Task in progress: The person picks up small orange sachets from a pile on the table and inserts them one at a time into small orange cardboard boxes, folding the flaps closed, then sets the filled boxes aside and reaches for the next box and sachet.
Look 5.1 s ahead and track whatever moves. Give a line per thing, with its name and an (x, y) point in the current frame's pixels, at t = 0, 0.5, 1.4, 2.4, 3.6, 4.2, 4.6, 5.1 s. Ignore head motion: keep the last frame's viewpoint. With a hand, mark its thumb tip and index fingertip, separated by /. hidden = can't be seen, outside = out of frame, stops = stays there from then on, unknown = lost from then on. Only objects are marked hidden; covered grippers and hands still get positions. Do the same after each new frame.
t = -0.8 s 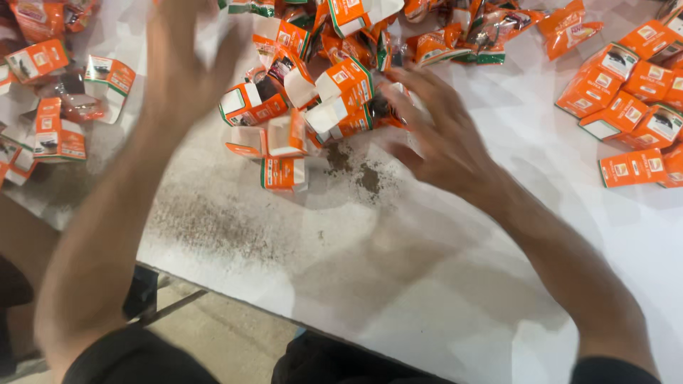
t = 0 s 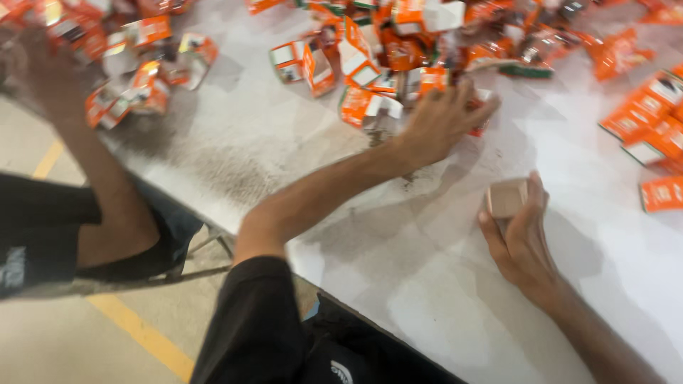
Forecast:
small orange cardboard box: (508, 199) (486, 208) (500, 228) (503, 238) (618, 183) (669, 185) stops
orange plastic sachet: (480, 112) (494, 249) (470, 224) hidden hidden hidden hidden hidden
small orange cardboard box: (366, 109) (366, 109) (366, 109) (366, 109) (366, 109) (468, 164) (445, 152) (507, 205)
left hand: (453, 125)/(486, 99) (478, 245)/(482, 250) (470, 217)/(464, 176) (473, 239)/(494, 229) (373, 137)/(356, 99) (474, 208)/(482, 201) (434, 171)/(453, 148) (460, 92)/(448, 86)
right hand: (484, 217)/(535, 178) (471, 246)/(489, 211) (454, 252)/(495, 221) (461, 251)/(485, 242) (497, 218)/(574, 203) (474, 217)/(485, 200) (466, 219)/(490, 190) (476, 220)/(516, 189)

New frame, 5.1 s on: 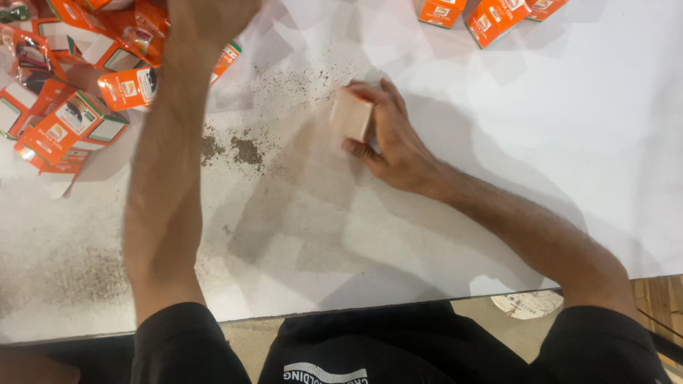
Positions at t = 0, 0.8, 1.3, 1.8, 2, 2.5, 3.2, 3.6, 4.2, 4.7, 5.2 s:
small orange cardboard box: (353, 115) (346, 140) (334, 141) (333, 144) (335, 145) (344, 144) (411, 21) stops
orange plastic sachet: hidden (340, 131) (330, 139) (329, 147) hidden hidden hidden hidden hidden hidden hidden
small orange cardboard box: (130, 87) (130, 87) (130, 87) (130, 87) (130, 87) (130, 87) (305, 143) (365, 111) (353, 136) (346, 136) (339, 131)
orange plastic sachet: hidden hidden hidden hidden hidden hidden hidden hidden (344, 140) (332, 124) (335, 129)
left hand: (257, 11)/(245, 11) (340, 164)/(329, 144) (341, 136)/(335, 124) (322, 139)/(332, 133) (331, 143)/(333, 123) (342, 166)/(333, 154) (305, 134)/(286, 107) (310, 40)/(312, 22) (334, 150)/(335, 141) (347, 138)/(344, 136) (348, 134)/(328, 119)
right hand: (345, 143)/(357, 91) (344, 170)/(347, 121) (345, 171)/(352, 115) (342, 169)/(335, 139) (344, 168)/(343, 143) (353, 164)/(368, 135) (333, 155)/(332, 110) (353, 141)/(365, 94) (348, 163)/(351, 119) (347, 164)/(351, 118) (344, 164)/(356, 110)

